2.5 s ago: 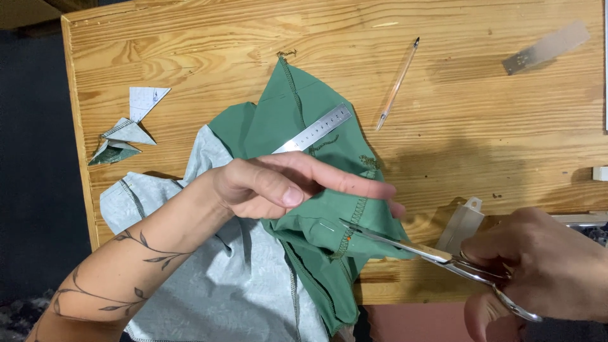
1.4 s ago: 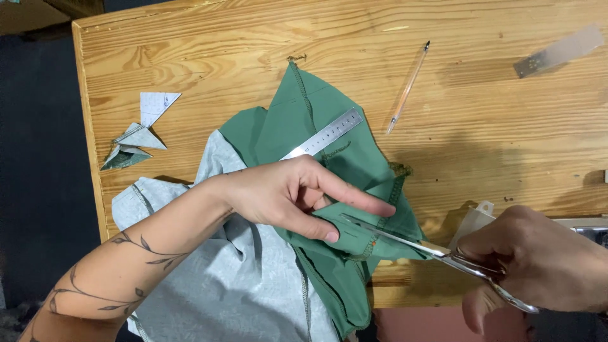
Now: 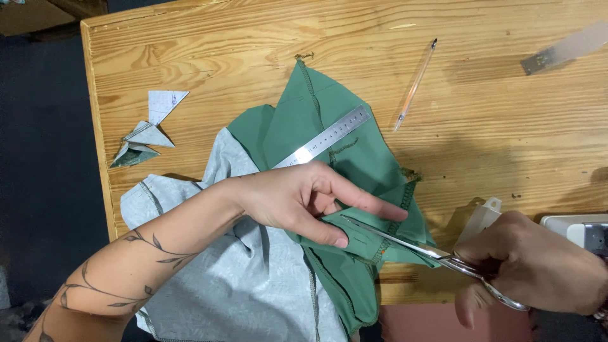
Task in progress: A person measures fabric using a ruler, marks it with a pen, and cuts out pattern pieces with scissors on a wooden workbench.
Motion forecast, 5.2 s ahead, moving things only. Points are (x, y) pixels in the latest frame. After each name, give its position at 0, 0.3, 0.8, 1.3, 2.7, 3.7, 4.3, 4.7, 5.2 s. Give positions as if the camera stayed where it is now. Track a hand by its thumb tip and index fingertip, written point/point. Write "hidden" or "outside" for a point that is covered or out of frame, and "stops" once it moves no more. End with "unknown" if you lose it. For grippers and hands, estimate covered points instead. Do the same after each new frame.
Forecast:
silver scissors: (442, 257) (443, 255) (435, 252) (435, 256) (417, 177) (417, 34) (400, 60) (396, 61) (388, 64)
green and pale blue garment: (295, 239) (292, 237) (295, 235) (296, 237) (259, 192) (272, 184) (279, 165) (279, 148) (277, 139)
green triangular fabric scrap: hidden hidden hidden (411, 218) (181, 128) (189, 129) stops
left hand: (345, 248)/(395, 216) (343, 233)/(385, 207) (339, 241)/(390, 211) (341, 244)/(394, 215) (165, 130)/(161, 116) (308, 90)/(327, 73) (308, 71)/(325, 58) (279, 44)/(329, 49) (264, 32)/(321, 39)
right hand: (481, 281)/(479, 310) (471, 288)/(485, 303) (471, 272)/(487, 279) (466, 282)/(478, 295) (391, 229)/(396, 231) (456, 65)/(451, 24) (441, 83)/(438, 32) (436, 79)/(431, 29) (425, 76)/(422, 33)

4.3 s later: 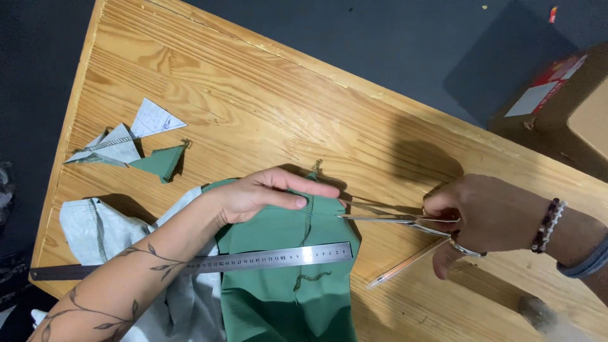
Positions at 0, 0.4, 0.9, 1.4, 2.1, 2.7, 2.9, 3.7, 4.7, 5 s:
silver scissors: (410, 220) (406, 222) (395, 220) (387, 215) (395, 215) (378, 217) (370, 219) (372, 216) (368, 220) (356, 217)
green and pale blue garment: (224, 280) (230, 273) (229, 272) (226, 272) (226, 272) (219, 274) (216, 274) (219, 276) (212, 278) (212, 279)
left hand: (304, 206)/(333, 194) (286, 174)/(340, 192) (271, 165)/(336, 186) (266, 167)/(331, 186) (261, 169)/(328, 186) (259, 169)/(328, 187) (258, 169)/(328, 188) (277, 227)/(308, 199) (263, 225)/(295, 194) (253, 225)/(284, 199)
right hand: (432, 279)/(463, 225) (428, 280)/(456, 222) (420, 272)/(446, 218) (413, 266)/(439, 213) (417, 264)/(447, 221) (406, 266)/(433, 216) (395, 272)/(424, 214) (393, 265)/(428, 215) (388, 267)/(420, 215) (379, 270)/(406, 222)

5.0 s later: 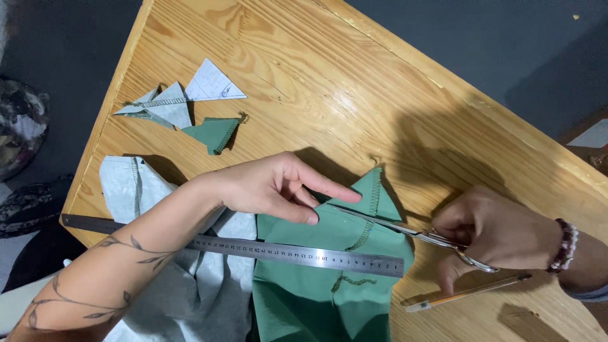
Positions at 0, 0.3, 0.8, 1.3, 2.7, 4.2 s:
silver scissors: (426, 237) (408, 231) (414, 237) (407, 239) (416, 180) (416, 180)
green and pale blue garment: (257, 270) (255, 269) (254, 269) (254, 269) (171, 279) (171, 279)
long steel ruler: (233, 246) (233, 246) (233, 246) (233, 246) (233, 246) (331, 184)
green triangular fabric scrap: (215, 133) (215, 133) (215, 133) (215, 133) (123, 118) hidden
green triangular fabric scrap: hidden hidden (370, 200) (369, 204) (109, 118) hidden
bunch of pale blue fabric scraps: (160, 106) (160, 106) (160, 106) (160, 106) (121, 96) hidden
left hand: (315, 225)/(355, 204) (305, 228)/(350, 205) (306, 230)/(351, 207) (306, 232)/(352, 208) (97, 78)/(100, 64) (293, 181)/(310, 160)
right hand: (433, 296)/(477, 252) (430, 286)/(464, 243) (424, 289)/(466, 257) (422, 294)/(465, 246) (124, 120)/(150, 120) outside

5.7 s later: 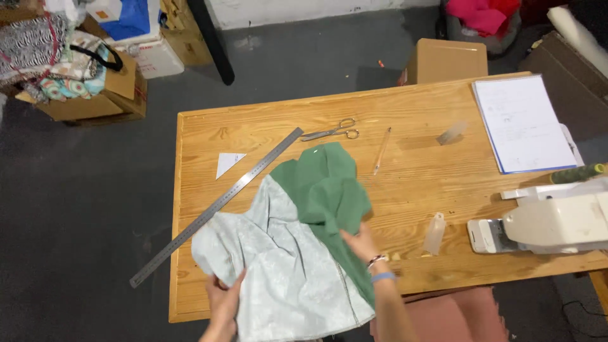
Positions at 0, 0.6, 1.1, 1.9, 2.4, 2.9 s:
green and pale blue garment: (295, 233) outside outside outside stops
stool with pink ruffled cushion: (447, 318) (447, 318) (447, 318) (443, 341) (421, 327) outside
left hand: (244, 270)/(223, 271) outside outside outside/(480, 314) (457, 329)/(438, 304) outside
right hand: (338, 229)/(340, 219) outside outside outside outside outside

